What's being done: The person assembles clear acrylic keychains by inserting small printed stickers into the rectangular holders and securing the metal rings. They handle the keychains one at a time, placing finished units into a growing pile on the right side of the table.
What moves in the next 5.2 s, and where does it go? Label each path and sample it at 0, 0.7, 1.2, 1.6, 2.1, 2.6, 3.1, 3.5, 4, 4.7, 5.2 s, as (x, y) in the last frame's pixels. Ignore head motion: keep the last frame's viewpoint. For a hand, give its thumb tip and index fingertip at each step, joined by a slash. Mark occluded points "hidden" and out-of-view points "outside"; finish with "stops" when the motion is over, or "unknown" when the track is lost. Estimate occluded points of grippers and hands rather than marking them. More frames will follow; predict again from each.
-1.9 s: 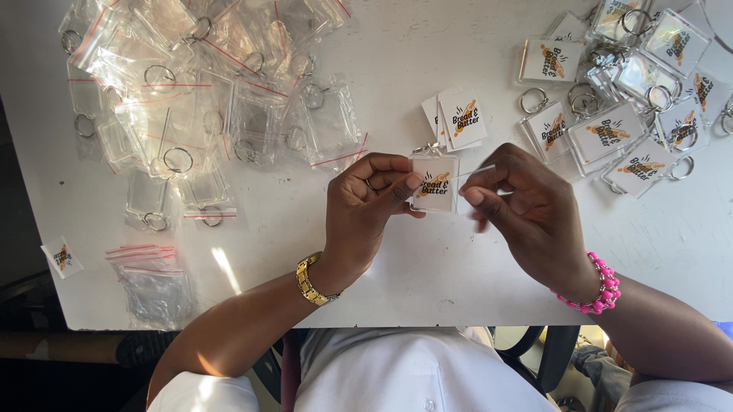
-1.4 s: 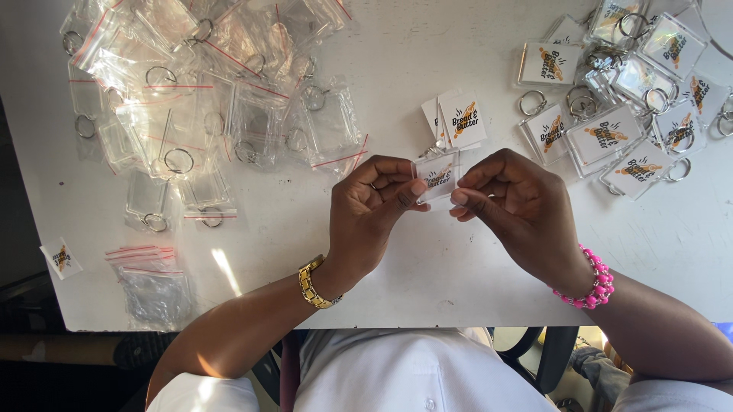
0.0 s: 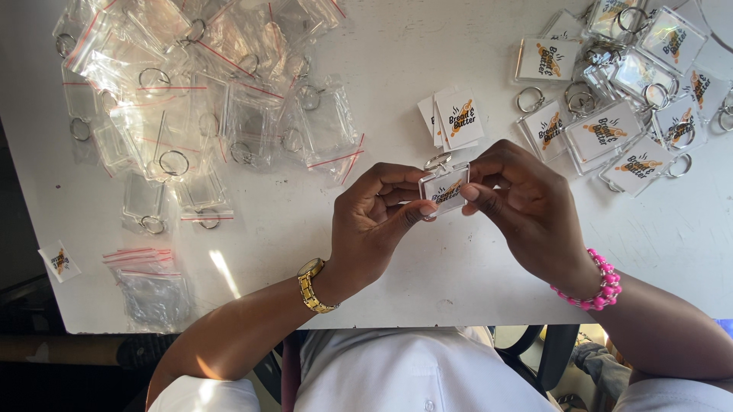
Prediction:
acrylic keychain with logo sticker: (446, 190) (447, 193) (449, 195) (443, 192) (428, 173) (440, 183) (445, 189) (448, 191) (435, 177) (451, 189) (451, 197)
left hand: (434, 208)/(420, 181) (432, 212)/(422, 199) (433, 216)/(420, 207) (427, 211)/(414, 196) (410, 188)/(399, 177) (426, 197)/(412, 178) (430, 201)/(419, 185) (434, 204)/(421, 187) (421, 193)/(409, 179) (438, 214)/(425, 199) (435, 214)/(424, 203)
right hand: (466, 189)/(466, 183) (453, 202)/(467, 184) (459, 199)/(464, 185) (463, 198)/(468, 194) (456, 204)/(471, 182) (449, 205)/(465, 195) (456, 199)/(464, 194) (458, 201)/(464, 191) (460, 196)/(474, 179) (462, 199)/(466, 185) (457, 209)/(463, 202)

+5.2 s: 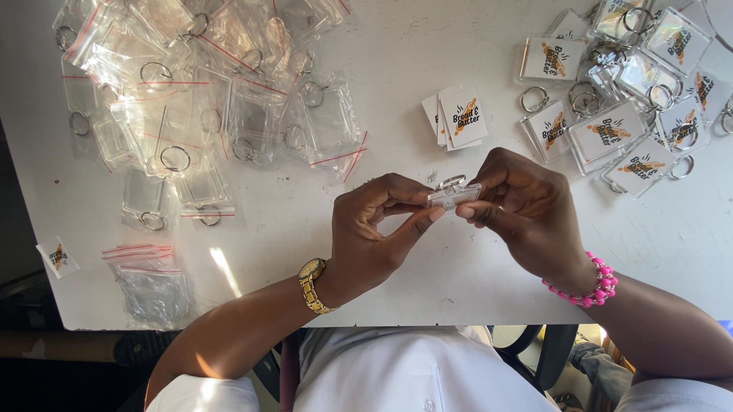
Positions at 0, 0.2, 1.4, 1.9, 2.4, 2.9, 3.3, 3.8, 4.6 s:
acrylic keychain with logo sticker: (454, 197) (450, 198) (457, 195) (456, 205) (456, 184) (453, 219) (457, 214) (445, 207) (454, 186)
left hand: (438, 213)/(426, 203) (438, 210)/(425, 204) (446, 208)/(439, 196) (441, 212)/(442, 202) (437, 193)/(442, 182) (437, 219)/(450, 211) (439, 214)/(452, 204) (433, 233)/(440, 222) (426, 192)/(436, 181)
right hand: (459, 209)/(466, 202) (453, 211)/(472, 210) (477, 198)/(495, 181) (457, 211)/(461, 193) (457, 196)/(485, 173) (441, 224)/(459, 223) (444, 218)/(461, 209) (461, 216)/(464, 226) (459, 183)/(472, 180)

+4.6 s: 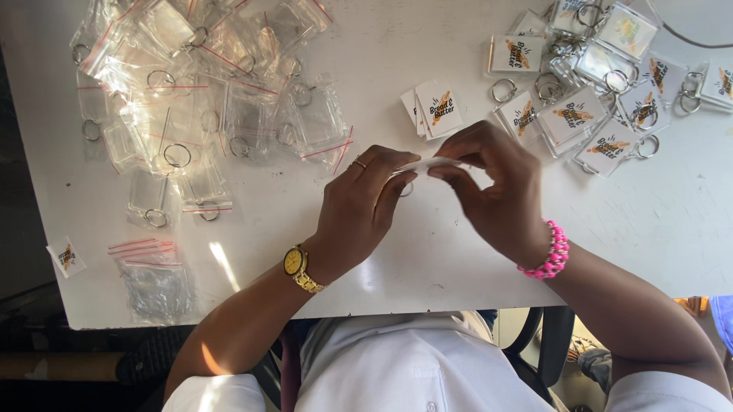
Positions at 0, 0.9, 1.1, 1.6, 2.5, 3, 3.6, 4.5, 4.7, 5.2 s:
acrylic keychain with logo sticker: (431, 165) (427, 164) (430, 160) (432, 161) (480, 221) (637, 165) (660, 110) (652, 104) stops
acrylic keychain with logo sticker: (515, 54) (515, 54) (515, 54) (515, 54) (515, 54) (515, 54) (515, 54) (531, 51) (519, 55) (543, 30)
left hand: (406, 172)/(415, 162) (409, 164)/(412, 156) (404, 162)/(412, 156) (415, 167)/(414, 159) (450, 206)/(468, 210) (538, 208)/(544, 199) (555, 159)/(576, 153) (509, 82)/(542, 34) (511, 84)/(546, 33) (551, 52)/outside
right hand: (435, 162)/(446, 158) (438, 153)/(443, 138) (427, 167)/(433, 143) (427, 166)/(434, 150) (478, 213)/(462, 214) (634, 174)/(626, 172) (660, 127)/(674, 119) (727, 106)/outside outside (710, 84)/outside

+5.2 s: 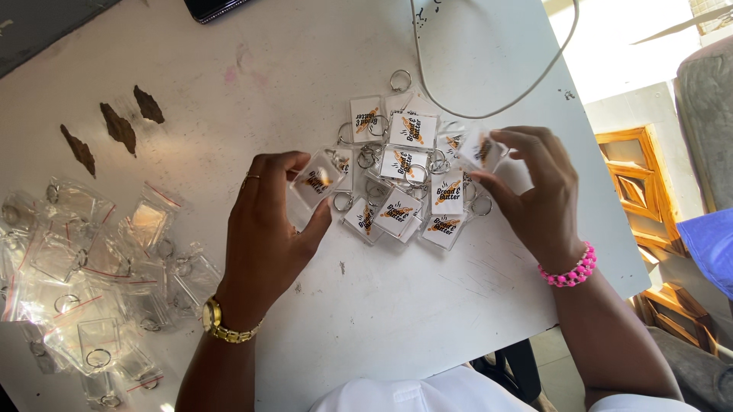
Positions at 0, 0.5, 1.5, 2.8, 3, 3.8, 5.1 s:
acrylic keychain with logo sticker: (317, 180) (387, 151) (368, 166) stops
acrylic keychain with logo sticker: (482, 149) (460, 151) (447, 167) stops
small clear zip bag: (198, 279) (198, 279) hidden (201, 310) (196, 341) (225, 369) (246, 361)
empty clear acrylic keychain: (198, 279) (198, 279) hidden (200, 310) (196, 343) (225, 372) (247, 364)
left hand: (325, 202)/(307, 162) (385, 173)/(388, 134) (227, 308)/(207, 302) (149, 310)/(149, 290) (216, 330)/(204, 307) (234, 356)/(234, 344) (245, 344)/(248, 347)
right hand: (470, 175)/(493, 136) (482, 159)/(474, 149) (537, 141)/(527, 145) (227, 285)/(226, 285) (252, 312)/(246, 311) (267, 350)/(271, 319) (278, 330)/(285, 333)

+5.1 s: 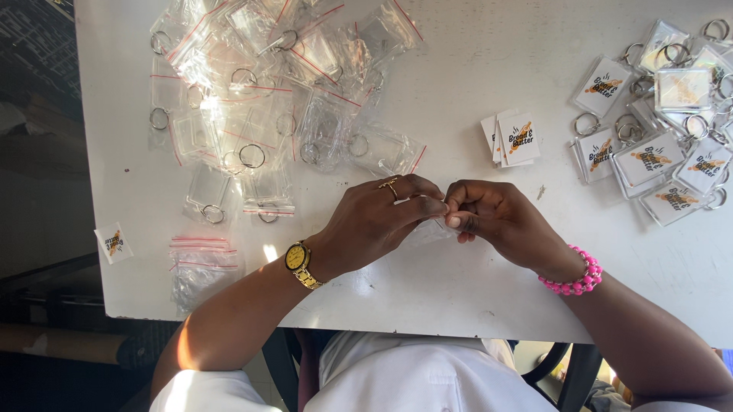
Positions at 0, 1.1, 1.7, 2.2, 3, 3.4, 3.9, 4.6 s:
small clear zip bag: (432, 227) (438, 227) (436, 229) (438, 234) (438, 232) (439, 231) (435, 225) (436, 191)
empty clear acrylic keychain: (429, 230) (436, 232) (433, 232) (436, 236) (435, 233) (435, 229) (434, 225) (468, 187)
left hand: (428, 211)/(441, 213) (431, 212)/(449, 193) (431, 209)/(440, 218) (431, 212)/(439, 220) (441, 214)/(443, 221) (437, 223)/(444, 230) (436, 204)/(444, 185) (412, 179)/(413, 179)
right hand: (446, 218)/(449, 225) (451, 213)/(454, 221) (446, 218)/(449, 223) (454, 208)/(452, 217) (451, 222)/(449, 213) (444, 238)/(439, 226) (450, 218)/(447, 209) (468, 189)/(467, 187)

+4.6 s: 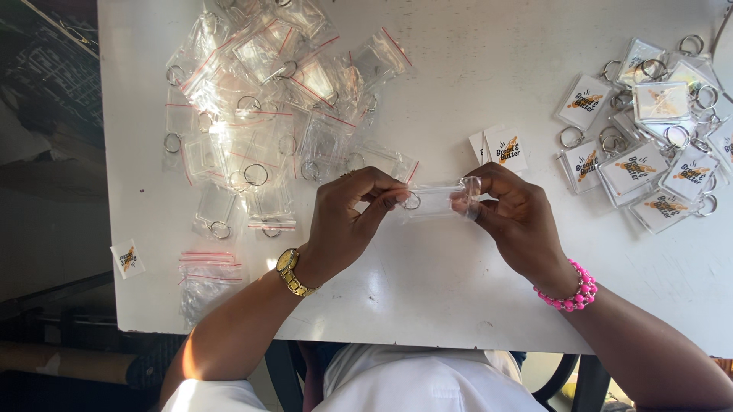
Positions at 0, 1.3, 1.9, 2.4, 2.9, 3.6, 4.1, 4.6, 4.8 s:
small clear zip bag: (421, 203) (386, 151) stops
empty clear acrylic keychain: (456, 199) (436, 215) (445, 223) (432, 239) (432, 246) (440, 235) (438, 231) (419, 198) (416, 196)
left hand: (400, 192)/(402, 192) (434, 246)/(437, 193) (435, 240)/(440, 198) (423, 243)/(460, 220) (419, 243)/(457, 242) (436, 257)/(454, 228) (433, 253)/(448, 216) (400, 199)/(439, 185) (398, 196)/(435, 177)
right hand: (456, 201)/(455, 199) (450, 219)/(444, 199) (435, 238)/(461, 215) (488, 193)/(472, 179) (462, 205)/(458, 220) (470, 239)/(477, 243) (481, 199)/(479, 221) (529, 135)/(536, 129) (494, 159)/(528, 147)

